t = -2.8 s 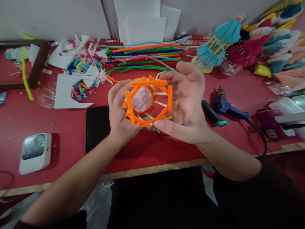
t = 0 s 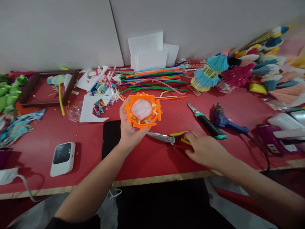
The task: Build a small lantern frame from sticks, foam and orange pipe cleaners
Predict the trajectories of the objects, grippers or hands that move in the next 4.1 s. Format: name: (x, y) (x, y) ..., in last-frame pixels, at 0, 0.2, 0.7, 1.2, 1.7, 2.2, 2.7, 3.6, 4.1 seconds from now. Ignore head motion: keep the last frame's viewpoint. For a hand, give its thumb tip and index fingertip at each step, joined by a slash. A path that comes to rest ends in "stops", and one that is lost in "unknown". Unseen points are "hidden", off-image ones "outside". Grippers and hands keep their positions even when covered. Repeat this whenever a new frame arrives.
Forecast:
orange pipe cleaner and stick lantern frame: (144, 107) (143, 106) (149, 111) (151, 116) (152, 118) (153, 119) (147, 119) (137, 124) (141, 127)
scissors with red and yellow handles: (173, 140) (192, 133) (201, 124) (205, 125) (203, 123) (203, 125) (197, 129) (177, 142) (179, 137)
right hand: (188, 145)/(185, 141) (195, 139)/(199, 139) (195, 132)/(210, 132) (198, 134)/(212, 131) (199, 132)/(216, 130) (201, 137)/(220, 132) (190, 140)/(210, 138) (172, 153)/(190, 155) (176, 145)/(189, 149)

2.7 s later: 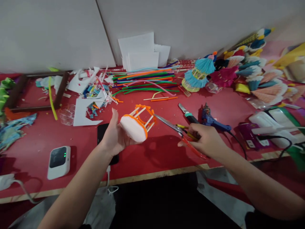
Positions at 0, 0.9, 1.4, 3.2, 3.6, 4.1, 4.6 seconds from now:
orange pipe cleaner and stick lantern frame: (139, 123) (130, 128) (133, 130) hidden (131, 129) (131, 126) (132, 125)
scissors with red and yellow handles: (182, 132) (166, 143) (168, 138) (170, 145) (170, 140) stops
left hand: (119, 107)/(137, 120) (134, 135)/(118, 122) (130, 131)/(121, 123) unknown
right hand: (177, 142)/(195, 138) (162, 153)/(179, 154) (165, 146)/(178, 148) (167, 155)/(182, 154) (168, 148)/(182, 151) (168, 150)/(181, 151) (167, 149)/(180, 150)

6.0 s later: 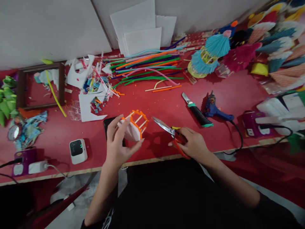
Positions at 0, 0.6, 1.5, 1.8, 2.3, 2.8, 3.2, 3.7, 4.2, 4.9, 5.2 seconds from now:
orange pipe cleaner and stick lantern frame: (135, 125) (140, 134) (136, 133) (133, 131) (135, 130) (134, 129) (136, 128) (135, 127) stops
left hand: (140, 138)/(131, 119) (138, 144)/(129, 119) (135, 141)/(126, 119) (133, 137)/(123, 117) (135, 137)/(124, 117) (135, 137)/(123, 117) (137, 138)/(124, 118) (139, 140)/(125, 119) (138, 139)/(138, 128) (141, 141)/(139, 127) (146, 141)/(135, 126)
right hand: (170, 140)/(177, 138) (174, 136)/(180, 128) (169, 143)/(177, 135) (171, 137)/(176, 131) (169, 139)/(177, 134) (170, 138)/(176, 134) (168, 139)/(177, 134) (169, 135)/(178, 134) (168, 139)/(177, 137) (169, 139)/(179, 139) (168, 140)/(177, 140)

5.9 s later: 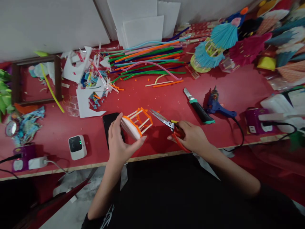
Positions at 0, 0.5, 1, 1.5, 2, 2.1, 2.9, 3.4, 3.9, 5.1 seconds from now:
left hand: (142, 136)/(122, 113) (142, 138)/(124, 116) (144, 139)/(127, 117) (140, 136)/(127, 114) (137, 134)/(141, 119) (137, 133)/(141, 120) (140, 133)/(119, 112) (139, 132)/(120, 112) (134, 131)/(125, 116) unknown

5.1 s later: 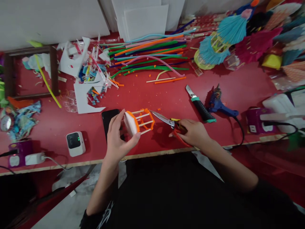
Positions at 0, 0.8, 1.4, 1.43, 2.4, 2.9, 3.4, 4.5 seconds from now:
orange pipe cleaner and stick lantern frame: hidden (140, 119) (140, 118) (141, 118) (144, 123) (145, 124) (145, 124) (140, 120)

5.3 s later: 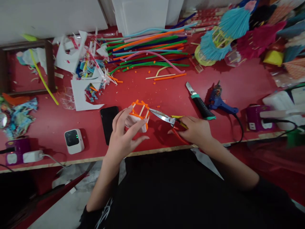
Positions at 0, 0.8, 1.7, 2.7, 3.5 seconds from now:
orange pipe cleaner and stick lantern frame: (138, 116) (136, 116) (137, 125) (139, 125) (139, 122)
left hand: (144, 133)/(146, 120) (143, 129)/(144, 120) (128, 133)/(127, 113) (132, 133)/(126, 110) (142, 137)/(139, 116)
right hand: (169, 127)/(178, 122) (169, 129)/(180, 129) (171, 130)/(177, 125) (169, 130)/(175, 124) (170, 130)/(179, 126)

